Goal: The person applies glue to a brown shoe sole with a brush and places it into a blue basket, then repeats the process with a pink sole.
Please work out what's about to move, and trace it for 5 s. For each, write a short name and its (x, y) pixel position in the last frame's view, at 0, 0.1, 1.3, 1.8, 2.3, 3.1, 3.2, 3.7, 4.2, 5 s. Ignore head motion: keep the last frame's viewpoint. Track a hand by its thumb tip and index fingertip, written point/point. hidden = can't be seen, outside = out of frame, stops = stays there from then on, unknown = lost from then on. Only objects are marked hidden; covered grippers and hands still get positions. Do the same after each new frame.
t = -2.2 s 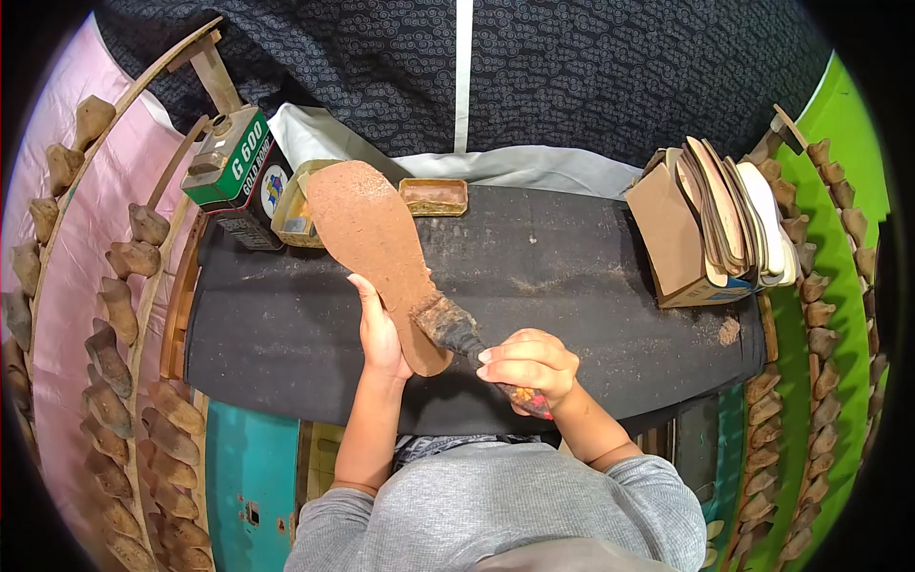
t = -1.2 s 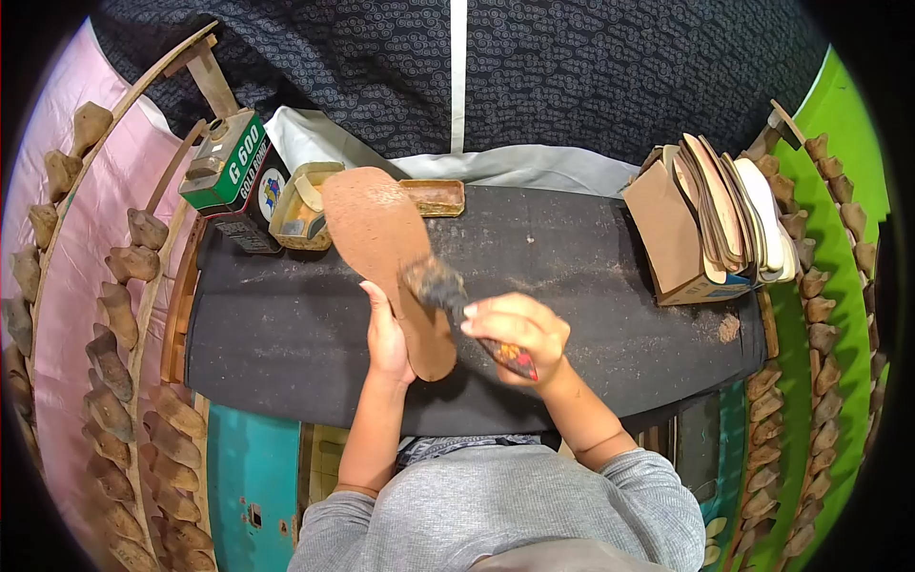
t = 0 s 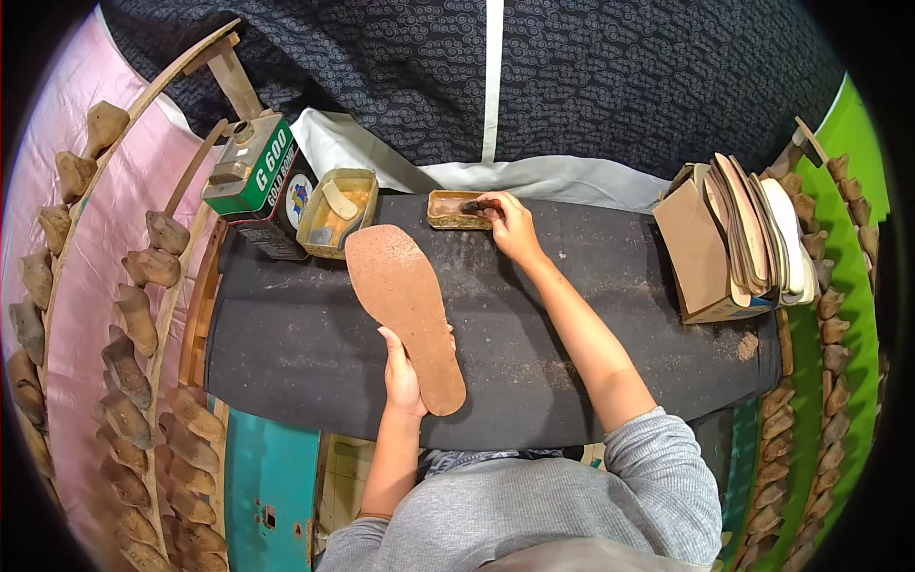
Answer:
brown shoe sole: (410, 313) (409, 313) (456, 314) (470, 403) (472, 548) outside outside outside outside (363, 570)
left hand: (374, 329)/(433, 316) (374, 328)/(433, 316) (425, 325)/(453, 307) (466, 430)/(428, 404) (482, 563)/(438, 557) outside outside outside outside outside
right hand: (491, 210)/(484, 199) (490, 210)/(483, 200) (483, 302)/(471, 307) (490, 381)/(477, 381) (477, 533)/(466, 527) outside outside outside (375, 564)/(354, 564) outside

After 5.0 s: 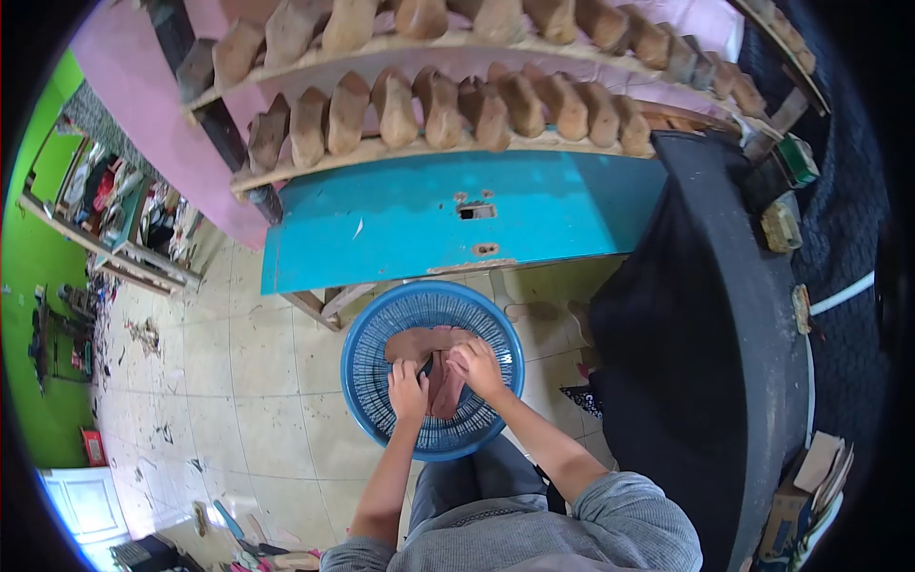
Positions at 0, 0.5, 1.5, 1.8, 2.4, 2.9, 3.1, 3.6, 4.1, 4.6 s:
pink shoe sole with red lettering: hidden hidden hidden hidden hidden hidden hidden hidden (840, 412) (836, 336)
left hand: (423, 375)/(413, 365) (467, 439)/(458, 435) (762, 525)/(768, 521) (792, 518)/(798, 514) (819, 501)/(826, 497) unknown
right hand: (453, 363)/(456, 350) (569, 457)/(585, 456) (766, 556)/(770, 558) unknown

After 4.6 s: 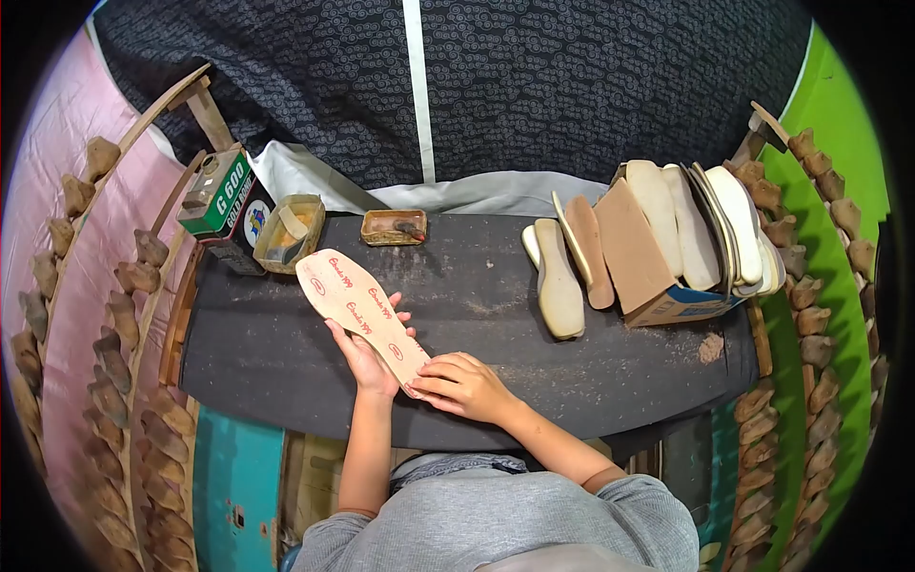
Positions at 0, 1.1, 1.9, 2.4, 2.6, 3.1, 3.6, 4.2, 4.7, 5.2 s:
glue brush with dark and red handle: (407, 229) (415, 230) (386, 230) (343, 309) (351, 281) (339, 331) (343, 318) (341, 308) (343, 323) (345, 336)
pink shoe sole with red lettering: (363, 315) (329, 312) (325, 306) (328, 309) (328, 307) (327, 305) (331, 305) (329, 304) (320, 293) (313, 295)
left hand: (324, 324)/(372, 289) (299, 311)/(358, 294) (299, 307)/(365, 295) (299, 311)/(369, 307) (306, 314)/(378, 320) (301, 312)/(371, 313) (299, 307)/(368, 310) (306, 301)/(361, 296) (299, 295)/(359, 292) (293, 295)/(351, 286)
right hand: (429, 398)/(416, 382) (406, 239)/(409, 222) (378, 241)/(373, 220) (341, 331)/(323, 310) (353, 309)/(329, 280) (344, 354)/(320, 326) (341, 345)/(322, 319) (342, 338)/(326, 311) (339, 350)/(321, 326) (349, 366)/(328, 338)

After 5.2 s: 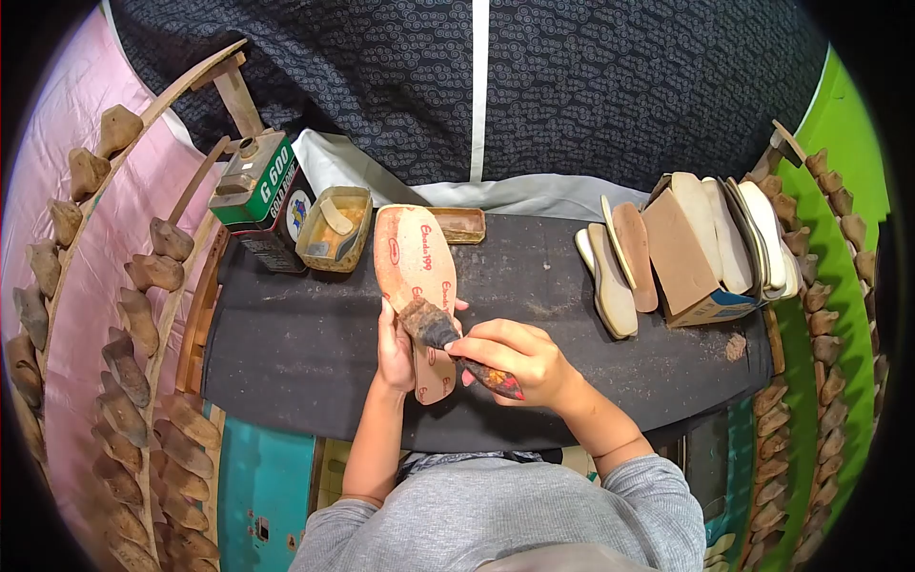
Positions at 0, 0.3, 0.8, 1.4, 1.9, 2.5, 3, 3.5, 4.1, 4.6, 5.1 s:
glue brush with dark and red handle: (455, 342) (452, 335) (453, 339) (457, 355) (452, 356) (449, 366) (459, 376) (458, 384) (473, 385) (465, 386) (457, 386)
pink shoe sole with red lettering: (420, 296) (421, 294) (410, 292) (394, 285) (381, 289) (386, 290) (378, 287) (362, 290) (353, 290) stops
left hand: (379, 296)/(445, 287) (381, 293)/(451, 285) (372, 294)/(436, 281) (353, 290)/(418, 270) (339, 300)/(418, 274) (352, 299)/(426, 275) (337, 303)/(410, 263) (318, 309)/(400, 268) (310, 311)/(380, 264) (307, 310)/(371, 261) (308, 309)/(385, 264)
right hand: (470, 374)/(458, 345) (469, 367)/(456, 341) (469, 368)/(456, 339) (474, 381)/(457, 353) (465, 386)/(455, 356) (465, 396)/(451, 370) (472, 403)/(460, 376) (467, 410)/(458, 387) (483, 412)/(474, 388) (475, 414)/(465, 389) (471, 414)/(460, 391)

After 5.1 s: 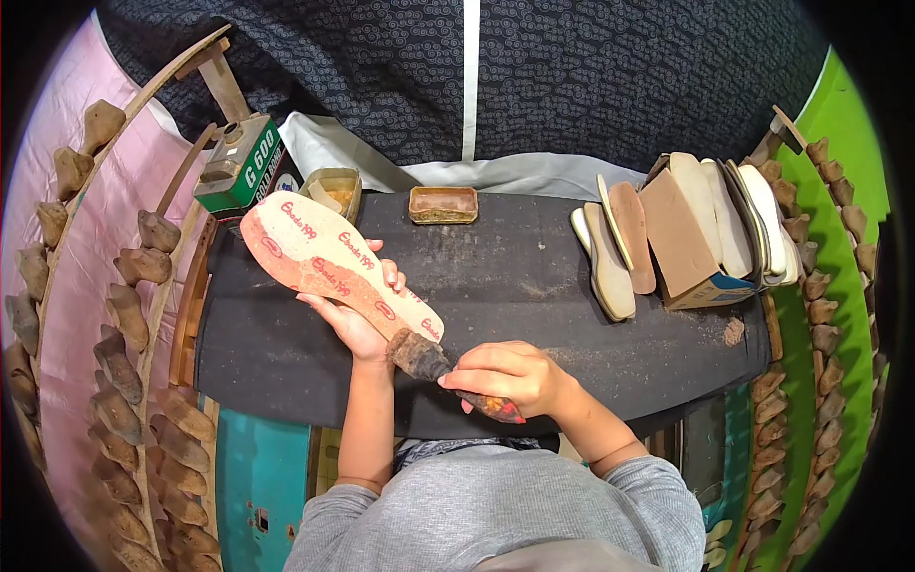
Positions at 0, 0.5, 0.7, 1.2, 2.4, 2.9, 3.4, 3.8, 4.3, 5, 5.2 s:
glue brush with dark and red handle: (449, 373) (459, 379) (474, 378) (464, 381) (486, 294) (458, 196) (458, 199) (454, 187) (426, 299) (447, 283) (428, 345)
pink shoe sole with red lettering: (337, 272) (333, 274) (325, 278) (322, 281) (316, 288) (359, 311) (361, 315) (363, 318) (399, 303) (413, 312) (407, 310)
left hand: (293, 296)/(373, 245) (287, 297)/(359, 242) (284, 301)/(355, 244) (277, 305)/(344, 247) (269, 312)/(330, 257) (308, 322)/(376, 292) unknown
right hand: (464, 402)/(452, 378) (475, 408)/(462, 385) (483, 406)/(471, 381) (479, 408)/(468, 387) (490, 311)/(486, 291) (464, 195)/(464, 187) (460, 196)/(458, 191) (465, 194)/(458, 179) (440, 330)/(427, 298) (454, 320)/(447, 288) (440, 377)/(427, 353)

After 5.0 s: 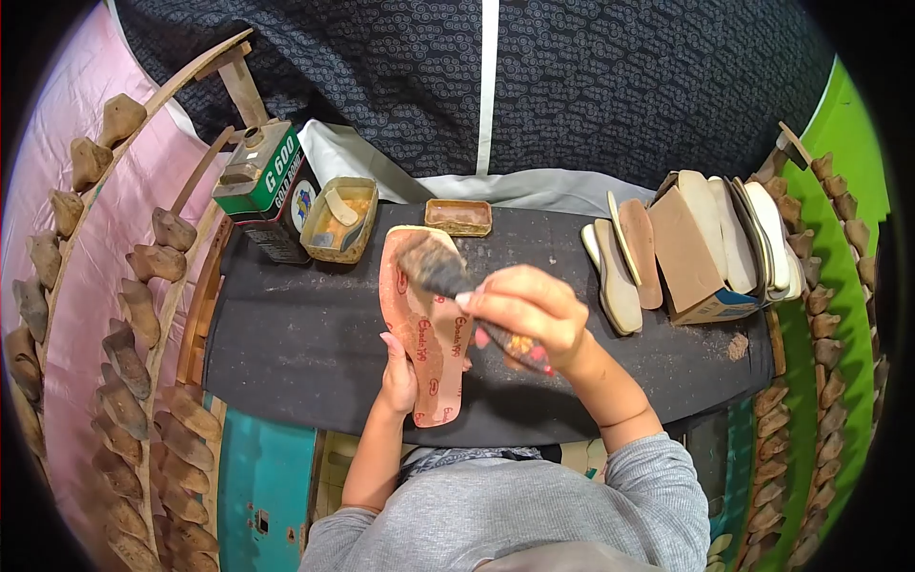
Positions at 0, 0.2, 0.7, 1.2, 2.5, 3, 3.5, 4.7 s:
glue brush with dark and red handle: (469, 293) (449, 352) (461, 357) (457, 337) (460, 333) (458, 346) (463, 353) (469, 355)
pink shoe sole with red lettering: (430, 320) (425, 319) (415, 317) (420, 310) (407, 307) (409, 296) (401, 288) (327, 286)
left hand: (371, 332)/(450, 315) (365, 333)/(432, 311) (354, 327)/(426, 305) (368, 320)/(437, 304) (354, 317)/(407, 291) (358, 305)/(425, 286) (354, 294)/(421, 275) (280, 304)/(329, 253)
right hand: (474, 328)/(471, 297) (458, 383)/(448, 358) (476, 383)/(462, 358) (463, 374)/(460, 347) (466, 371)/(458, 343) (467, 382)/(457, 354) (474, 381)/(461, 354) (485, 369)/(473, 357)

